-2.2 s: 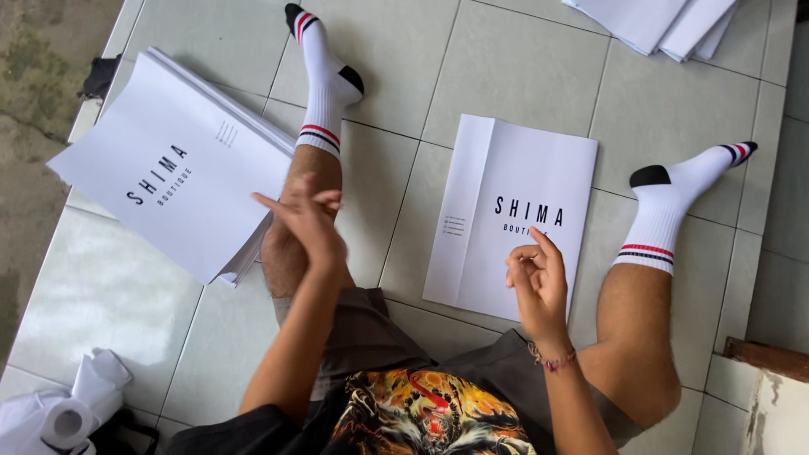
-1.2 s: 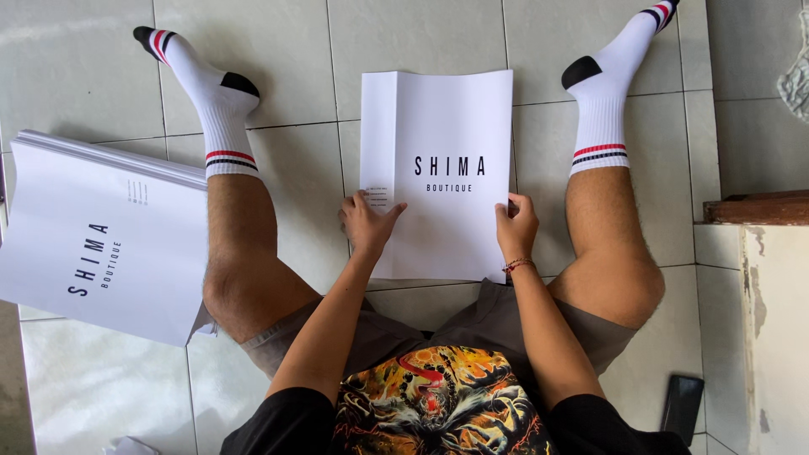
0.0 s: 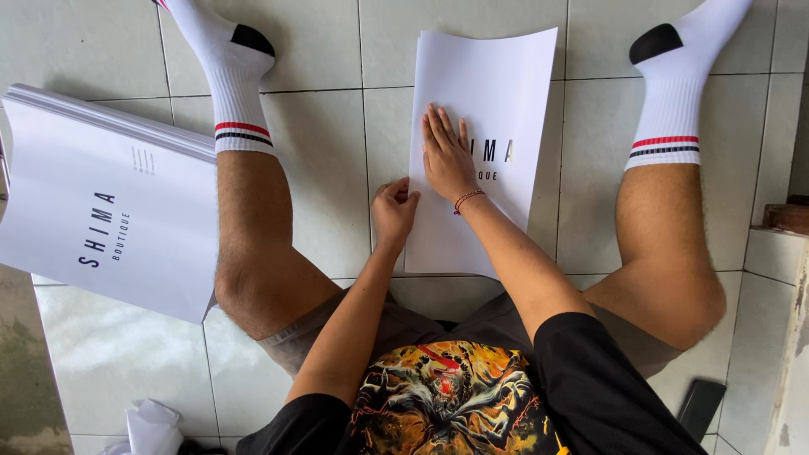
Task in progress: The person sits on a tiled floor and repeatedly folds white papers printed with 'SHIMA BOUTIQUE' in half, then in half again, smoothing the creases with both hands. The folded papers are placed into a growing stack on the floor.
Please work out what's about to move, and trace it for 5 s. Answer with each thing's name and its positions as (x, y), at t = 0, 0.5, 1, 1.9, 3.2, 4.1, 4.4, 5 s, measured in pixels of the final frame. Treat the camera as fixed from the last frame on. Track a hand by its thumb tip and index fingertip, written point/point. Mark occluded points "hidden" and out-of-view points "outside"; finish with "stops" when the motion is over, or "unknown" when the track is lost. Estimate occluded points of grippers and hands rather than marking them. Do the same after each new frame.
white SHIMA BOUTIQUE paper: (478, 154) (477, 154) (473, 163) (471, 152) (434, 160) (435, 160) (433, 160) outside
left hand: (417, 193)/(407, 181) (413, 196)/(406, 183) (412, 193)/(404, 185) (404, 191)/(399, 174) (454, 210)/(440, 174) (448, 211)/(433, 174) (438, 209)/(431, 180) (182, 220)/(181, 210)
right hand: (426, 145)/(422, 116) (423, 127)/(420, 97) (432, 76)/(429, 47) (462, 207)/(463, 198) (490, 66)/(490, 38) (454, 236)/(493, 196) (473, 247)/(476, 217) (517, 130)/(517, 124)

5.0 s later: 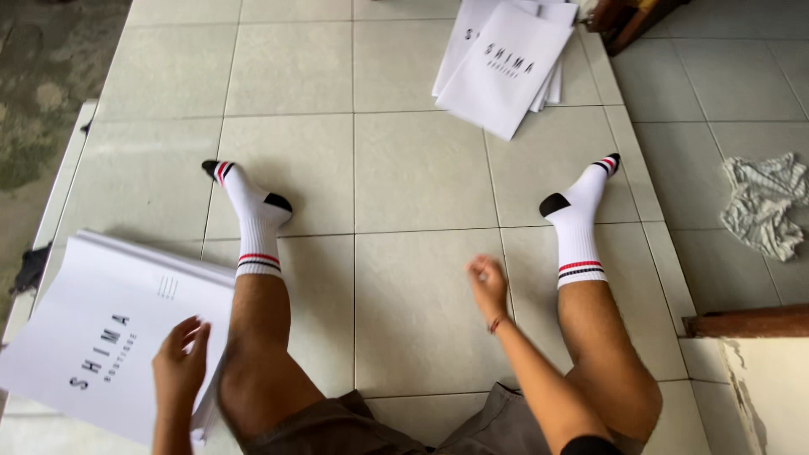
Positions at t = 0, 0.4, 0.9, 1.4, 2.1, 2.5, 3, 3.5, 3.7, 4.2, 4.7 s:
white SHIMA BOUTIQUE paper: (120, 335) (120, 335) (101, 334) (210, 318) (386, 279) (418, 297) (423, 308) (416, 295) (415, 290) (432, 318) (436, 335)
left hand: (208, 327)/(207, 320) (207, 409)/(174, 401) (126, 409)/(129, 411) (255, 357)/(258, 361) (265, 297)/(253, 297) (330, 298)/(328, 289) (338, 298)/(324, 292) (318, 281)/(319, 291) (319, 269)/(291, 275) (446, 324)/(443, 284) (440, 333)/(440, 315)
right hand: (477, 261)/(476, 257) (397, 307)/(400, 308) (255, 339)/(252, 340) (249, 312)/(255, 283) (476, 289)/(486, 236) (494, 317)/(495, 280) (501, 290)/(507, 297) (516, 274)/(518, 284) (502, 272)/(510, 285) (523, 322)/(534, 328) (528, 330)/(529, 313)

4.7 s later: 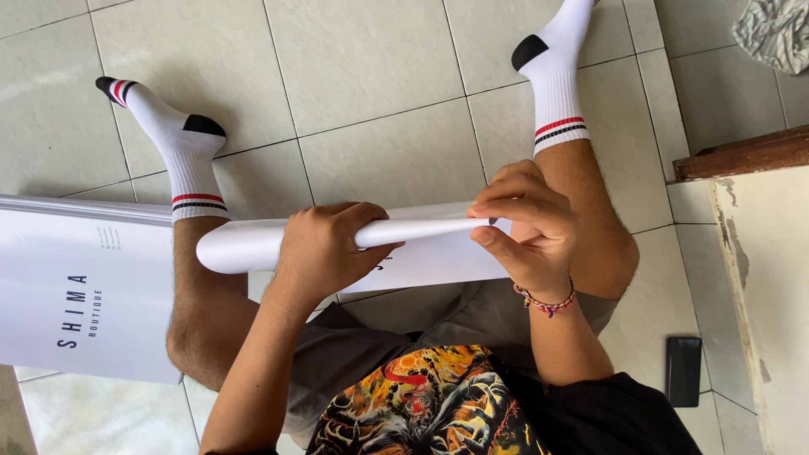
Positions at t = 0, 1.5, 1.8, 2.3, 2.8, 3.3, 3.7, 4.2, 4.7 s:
white SHIMA BOUTIQUE paper: (386, 244) (425, 189) (413, 136) (408, 139) (385, 163) (385, 166) (385, 165) (389, 170) (428, 155)
left hand: (386, 243)/(383, 223) (331, 202)/(325, 196) (329, 237)/(341, 233) (341, 240)/(331, 224) (327, 216)/(293, 212) (363, 226)/(293, 208) (361, 227)/(292, 211) (361, 226)/(291, 210) (404, 315)/(393, 267)
right hand: (471, 232)/(473, 209) (506, 176)/(560, 148) (497, 209)/(470, 202) (390, 249)/(374, 238) (400, 219)/(401, 183) (467, 141)/(469, 116) (447, 176)/(463, 133) (406, 296)/(403, 232) (389, 226)/(392, 197)

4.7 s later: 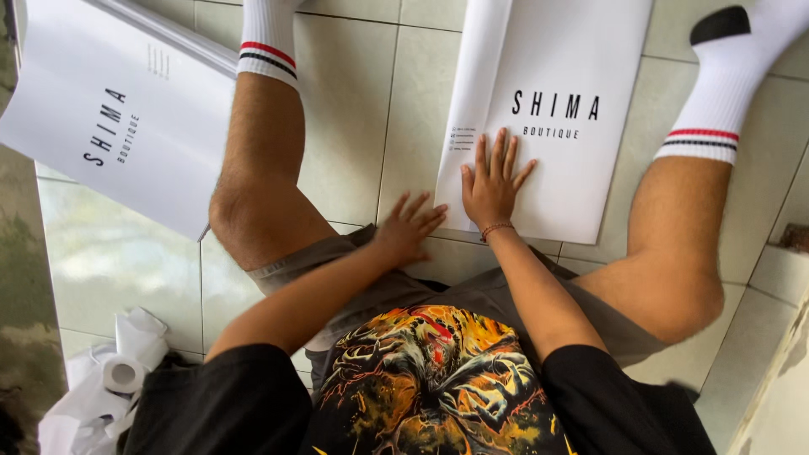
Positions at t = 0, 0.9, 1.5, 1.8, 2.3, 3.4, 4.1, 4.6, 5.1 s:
white SHIMA BOUTIQUE paper: (544, 107) (544, 121) (533, 128) (516, 130) (528, 131) (511, 132) (522, 125) (498, 122) (481, 108)
left hand: (434, 262)/(443, 211) (456, 57)/(465, 16) (436, 233)/(445, 168) (456, 170)/(425, 145) (456, 167)/(436, 150) (440, 163)/(435, 152) (442, 165)/(434, 157) (432, 168)/(451, 148) (453, 160)/(432, 131)
right hand: (460, 170)/(478, 139) (466, 172)/(486, 141) (507, 169)/(534, 141) (566, 171)/(588, 161) (490, 138)/(499, 102) (476, 25)/outside (435, 216)/(442, 184) (538, 150)/(562, 121) (481, 176)/(490, 142)

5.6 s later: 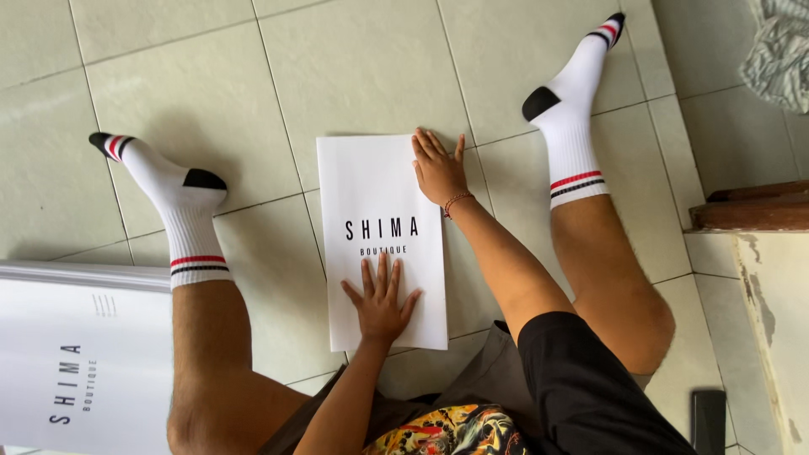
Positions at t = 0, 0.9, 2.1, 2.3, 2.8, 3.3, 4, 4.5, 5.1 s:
white SHIMA BOUTIQUE paper: (382, 243) (381, 250) (333, 43) (333, 43) (333, 43) (333, 43) (333, 43) hidden hidden
white SHIMA BOUTIQUE paper: (81, 367) (81, 367) (81, 367) (82, 366) (72, 373) outside (224, 320) (334, 265) (399, 244)
left hand: (422, 290)/(400, 258) (408, 287)/(396, 261) (200, 425)/(153, 423) (192, 432)/(183, 421) (156, 444)/(162, 439) outside (81, 444)/(58, 436) (209, 311)/(188, 305) (309, 277)/(294, 267)
right hand: (416, 160)/(413, 135) (422, 343)/(419, 283) (398, 269)/(391, 251) (361, 279)/(350, 269) (235, 354)/(217, 350) (168, 411)/(154, 391) (320, 284)/(296, 229) (456, 236)/(456, 186) (483, 226)/(498, 204)

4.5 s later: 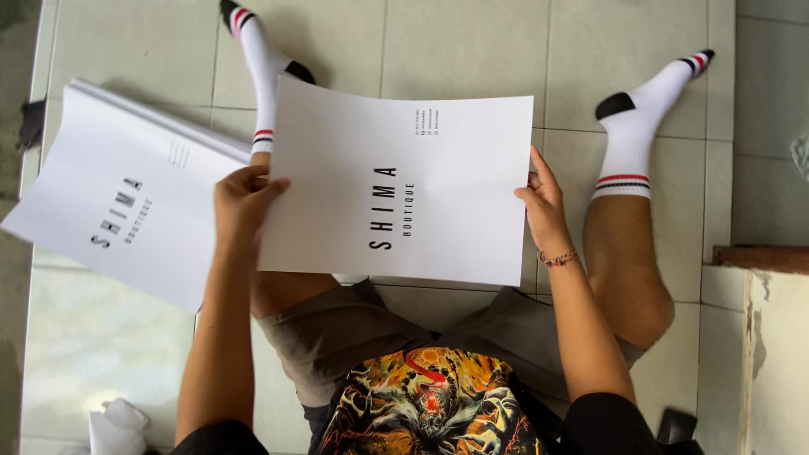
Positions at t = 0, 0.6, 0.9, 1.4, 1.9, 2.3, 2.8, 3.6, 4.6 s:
white SHIMA BOUTIQUE paper: (398, 187) (448, 199) (448, 207) (449, 204) (446, 204) (449, 200) (454, 177) (486, 217) (524, 246)
left hand: (286, 183)/(267, 174) (358, 202)/(347, 189) (364, 192)/(350, 192) (364, 179)/(356, 174) (352, 177)/(345, 168) (342, 169)/(340, 183) (480, 239)/(480, 144) (482, 229)/(483, 211) (561, 226)/(566, 222)
right hand: (518, 190)/(534, 146) (530, 205)/(549, 190) (528, 206)/(549, 199) (536, 196)/(536, 198) (539, 199)/(538, 200) (546, 200)/(546, 200) (523, 218)/(535, 217) (597, 240)/(599, 226) (574, 227)/(586, 212)

